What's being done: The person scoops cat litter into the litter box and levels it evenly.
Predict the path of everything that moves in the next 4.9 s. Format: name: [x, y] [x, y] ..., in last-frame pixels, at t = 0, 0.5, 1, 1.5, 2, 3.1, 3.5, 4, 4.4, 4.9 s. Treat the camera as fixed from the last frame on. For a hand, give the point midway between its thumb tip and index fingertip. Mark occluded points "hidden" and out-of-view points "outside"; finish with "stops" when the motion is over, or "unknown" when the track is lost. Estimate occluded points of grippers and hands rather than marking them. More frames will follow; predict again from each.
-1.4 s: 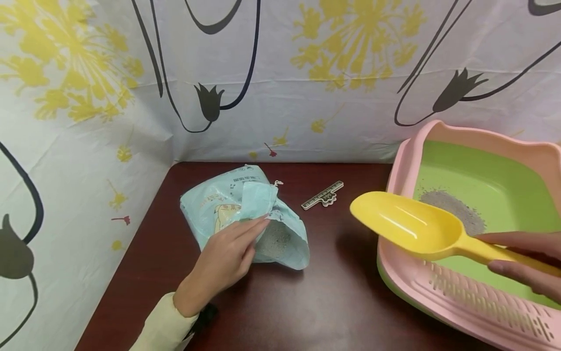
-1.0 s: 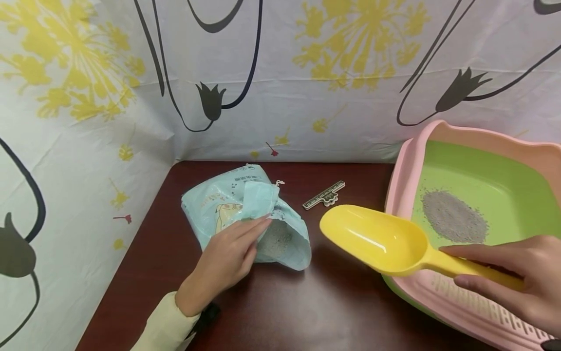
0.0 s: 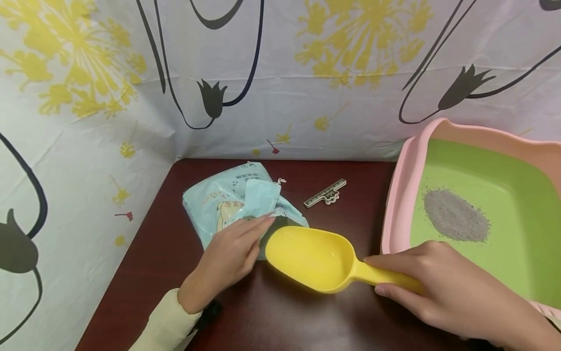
yellow plastic scoop: [330, 263] [318, 258] [312, 257] [310, 256] [301, 253] [288, 248] [292, 247] [300, 252] [309, 258] [314, 263]
left hand: [272, 229] [275, 234] [278, 237] [278, 239] [278, 238] [274, 235] stops
right hand: [373, 283] [357, 283] [359, 281] [353, 273] [340, 266] [314, 261] [322, 263] [337, 274] [348, 284] [355, 294]

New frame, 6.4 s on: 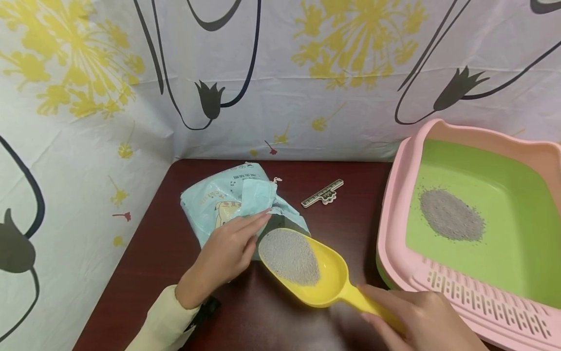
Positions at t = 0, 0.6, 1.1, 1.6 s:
yellow plastic scoop: [322, 276] [339, 275] [362, 255] [382, 224]
right hand: [361, 307] [381, 312] [408, 293] [424, 259]

